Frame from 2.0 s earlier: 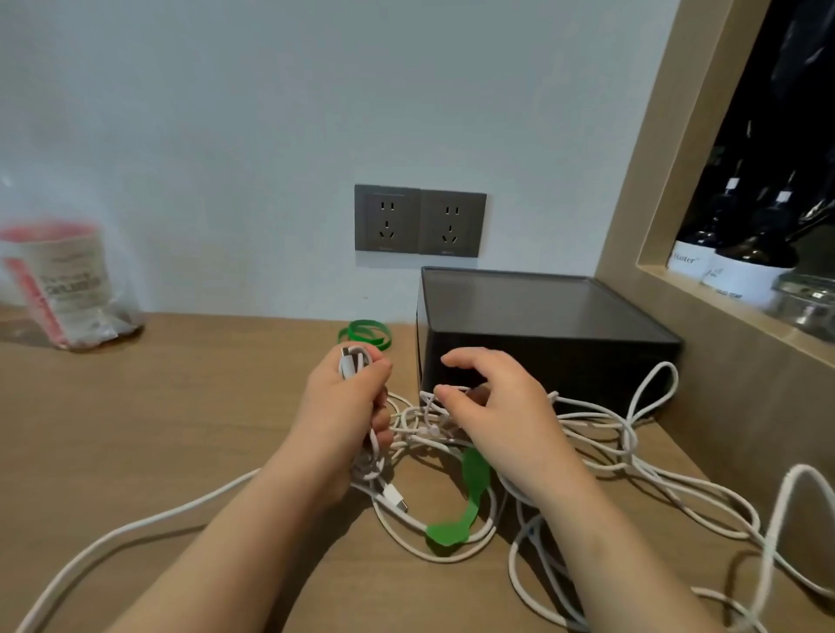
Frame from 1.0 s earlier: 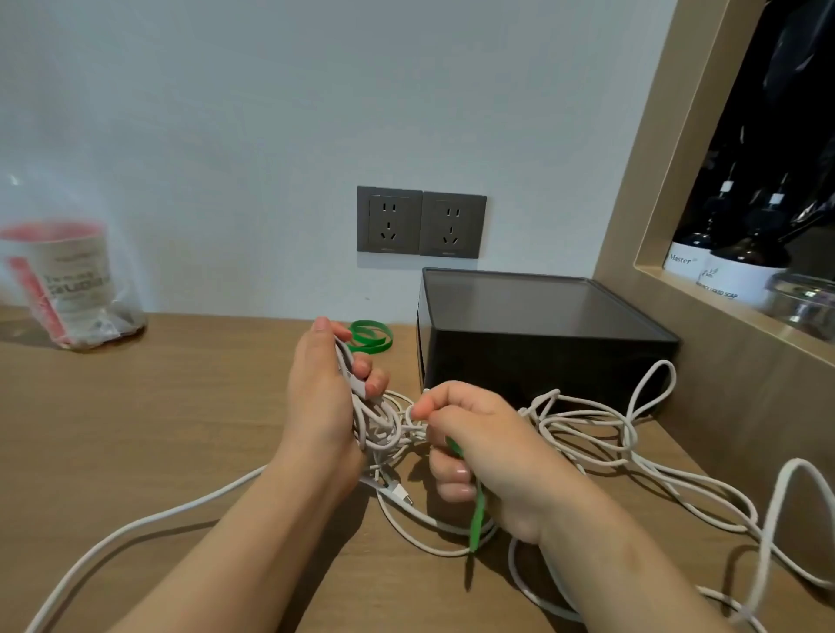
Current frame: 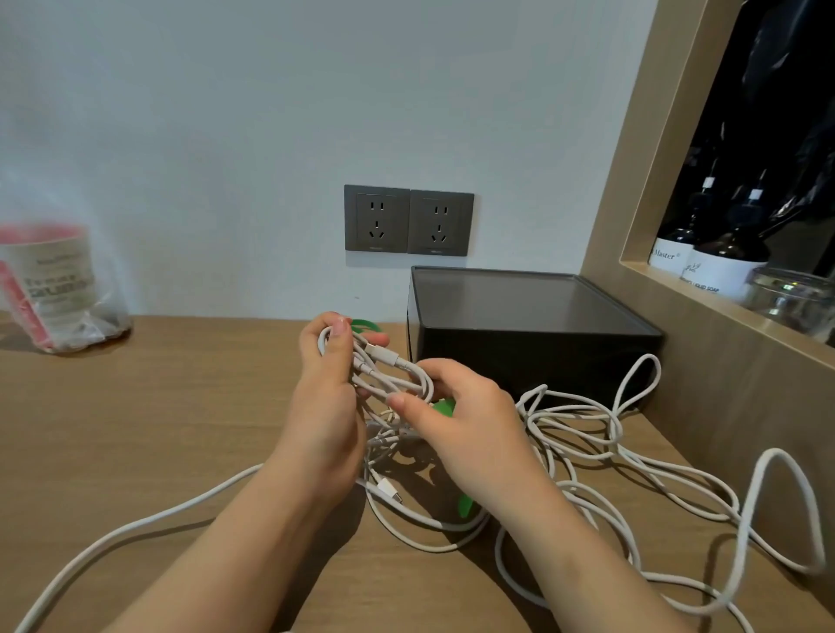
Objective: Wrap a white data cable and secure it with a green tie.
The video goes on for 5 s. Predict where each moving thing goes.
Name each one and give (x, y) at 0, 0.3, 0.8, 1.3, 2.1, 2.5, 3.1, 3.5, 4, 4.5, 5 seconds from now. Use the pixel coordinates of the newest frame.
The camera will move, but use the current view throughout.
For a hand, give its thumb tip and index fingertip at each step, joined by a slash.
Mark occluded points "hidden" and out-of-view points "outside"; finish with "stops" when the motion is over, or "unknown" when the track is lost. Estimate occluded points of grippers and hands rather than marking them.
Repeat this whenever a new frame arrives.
coiled white data cable: (378, 367) (383, 369) (396, 388) (400, 397) (407, 387) (391, 377) (407, 389) (394, 372) (382, 365) (393, 371) (428, 400)
green cable tie: (457, 457) (456, 452) (477, 486) (483, 498) (494, 492) (487, 447) (480, 475) (503, 409) (488, 441) (489, 405) (439, 367)
left hand: (340, 315)/(358, 315) (348, 317)/(366, 321) (377, 356)/(393, 346) (417, 365)/(410, 370) (433, 388)/(425, 355) (381, 355)/(388, 361) (409, 366)/(398, 371) (384, 359)/(379, 361) (374, 349)/(369, 352) (386, 354)/(381, 360) (427, 382)/(420, 382)
right hand: (382, 388)/(387, 367) (394, 385)/(404, 363) (424, 383)/(408, 369) (423, 394)/(402, 355) (437, 384)/(408, 360) (400, 391)/(399, 356) (417, 363)/(413, 363) (482, 379)/(475, 351) (474, 347)/(476, 357) (471, 387)/(464, 392) (445, 373)/(433, 366)

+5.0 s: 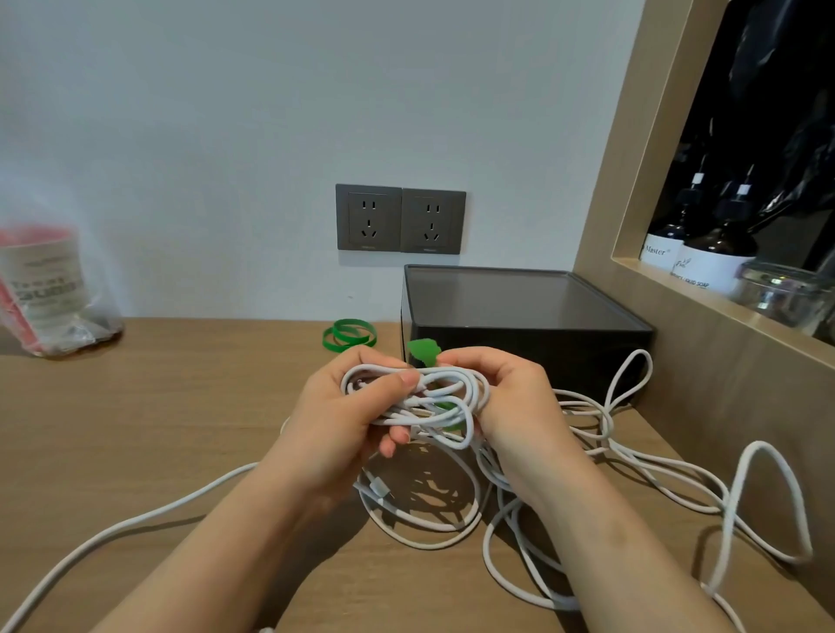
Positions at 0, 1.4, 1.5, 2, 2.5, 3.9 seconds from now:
coiled white data cable: (420, 398) (372, 364) (373, 364) (381, 386) (389, 386) (393, 389)
green cable tie: (431, 365) (395, 416) (384, 393) (379, 389) (399, 381) (403, 396)
left hand: (418, 381)/(412, 380) (366, 358)/(374, 362) (365, 360)/(375, 364) (381, 371)/(379, 370) (392, 366)/(386, 372) (392, 369)/(386, 362)
right hand: (437, 371)/(425, 364) (396, 407)/(370, 391) (399, 416)/(383, 404) (397, 394)/(393, 400) (403, 386)/(403, 386) (404, 390)/(400, 389)

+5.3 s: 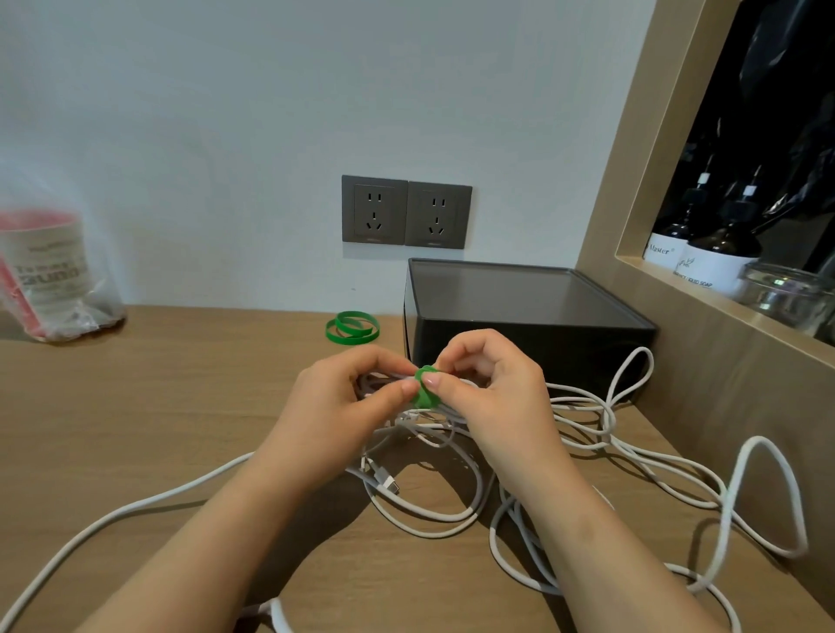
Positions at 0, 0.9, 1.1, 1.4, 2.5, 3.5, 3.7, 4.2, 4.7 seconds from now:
coiled white data cable: (415, 395) (413, 392) (414, 384) (416, 385) (416, 392) (422, 396) (419, 403) (430, 401) (648, 401)
green cable tie: (425, 388) (421, 392) (421, 383) (423, 381) (413, 387) (416, 392) (412, 398) (432, 393) (629, 394)
left hand: (413, 379)/(421, 377) (419, 385)/(416, 377) (415, 379)/(407, 370) (409, 374)/(410, 367) (408, 364)/(412, 373) (408, 367)/(408, 384) (410, 373)/(410, 387) (422, 375)/(434, 371) (522, 405)/(535, 405)
right hand: (420, 374)/(432, 360) (419, 385)/(423, 380) (419, 371)/(426, 354) (424, 365)/(423, 364) (419, 365)/(429, 383) (415, 381)/(407, 379) (415, 376)/(408, 375) (427, 370)/(420, 374) (627, 373)/(636, 365)

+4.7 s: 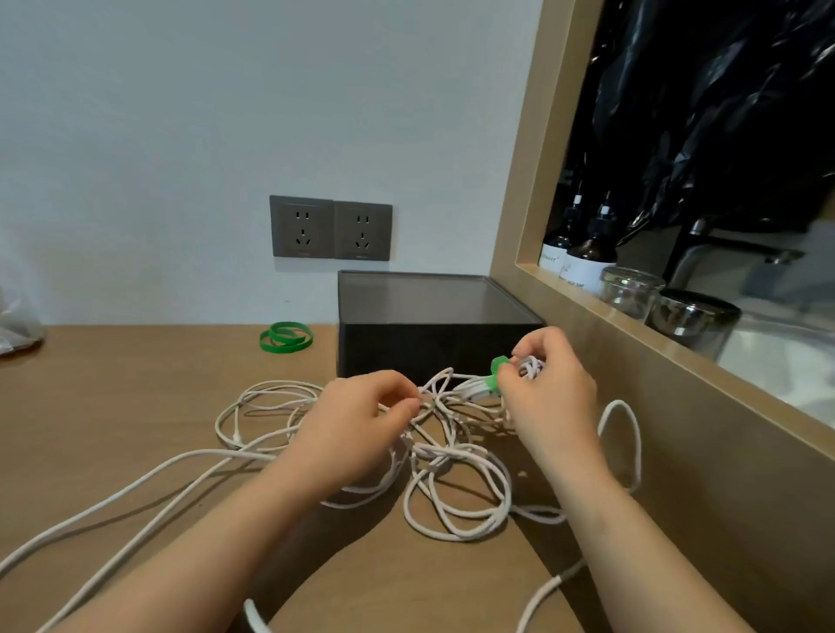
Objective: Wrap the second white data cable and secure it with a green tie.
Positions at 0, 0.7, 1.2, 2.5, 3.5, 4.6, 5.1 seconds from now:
coiled white data cable: (510, 377) (528, 393) (546, 409) stops
green cable tie: (498, 373) (535, 394) (547, 399) stops
thin white data cable: (350, 504) (350, 504) (350, 504) (350, 504) (347, 506) (340, 511) (335, 512)
long tangled white cable: (457, 457) (457, 457) (457, 457) (451, 452) (451, 451) (452, 478) (440, 481)
short thin white cord: hidden hidden (309, 413) (300, 326) (281, 347) stops
left hand: (420, 390)/(430, 389) (408, 413)/(417, 408) (388, 469)/(403, 425) (276, 348)/(259, 313) (361, 411)/(372, 412) (348, 406)/(346, 407) (342, 426)/(340, 426)
right hand: (502, 359)/(506, 351) (537, 406)/(530, 401) (451, 482)/(437, 457) (396, 395)/(379, 377) (439, 288)/(439, 291) (420, 406)/(415, 403) (404, 397)/(402, 397)

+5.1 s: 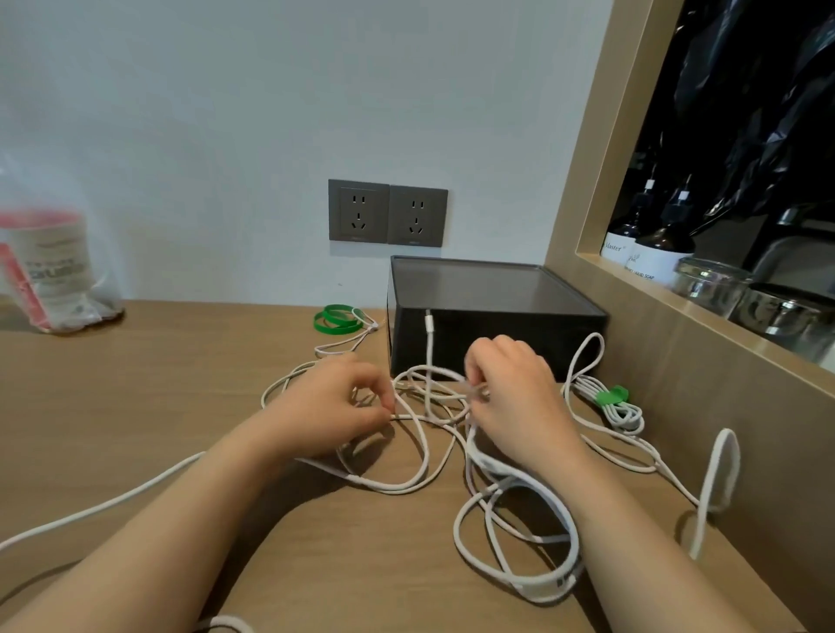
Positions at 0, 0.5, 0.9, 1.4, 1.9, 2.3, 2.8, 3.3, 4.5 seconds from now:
thin white data cable: (398, 491) (399, 482) (409, 384) (468, 272) (451, 290) (490, 316) (397, 268) (460, 326) (429, 334)
long tangled white cable: (502, 470) (491, 435) stops
left hand: (400, 408)/(400, 407) (358, 440)/(364, 434) (345, 380)/(355, 374) (390, 364)/(399, 375) (366, 319)/(379, 338) (363, 357)/(357, 370) (387, 368)/(391, 384) (357, 372)/(350, 383) (313, 308)/(300, 279)
right hand: (464, 383)/(464, 382) (408, 472)/(410, 453) (423, 383)/(429, 395) (515, 274)/(518, 260) (541, 292)/(547, 284) (607, 316)/(621, 307) (410, 332)/(401, 279) (525, 322)/(519, 323) (489, 307)/(508, 351)

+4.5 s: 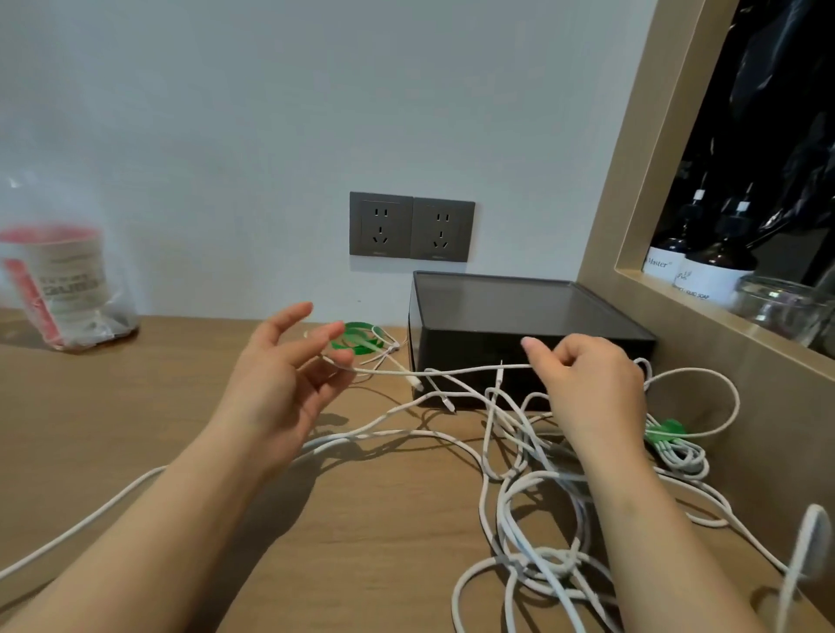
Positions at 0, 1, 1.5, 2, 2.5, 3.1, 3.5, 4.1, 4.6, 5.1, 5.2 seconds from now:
thin white data cable: (470, 369) (403, 485) (380, 481) (421, 404) (441, 366) (399, 508) (425, 364) (419, 360) (416, 355) (390, 365) (373, 392)
left hand: (332, 331)/(319, 299) (344, 323)/(355, 297) (321, 306)/(330, 298) (321, 322)/(333, 337) (351, 337)/(368, 365) (339, 324)/(359, 328) (368, 361)/(382, 382) (399, 372)/(417, 384) (373, 353)/(396, 375) (337, 312)/(356, 348) (339, 311)/(361, 345)
right hand: (526, 330)/(548, 380) (375, 423)/(388, 443) (343, 511)/(347, 514) (433, 397)/(442, 416) (475, 349)/(467, 358) (401, 515)/(387, 504) (446, 359)/(458, 378) (440, 363)/(425, 357) (432, 368)/(438, 374) (411, 382)/(397, 385) (391, 406)/(372, 402)

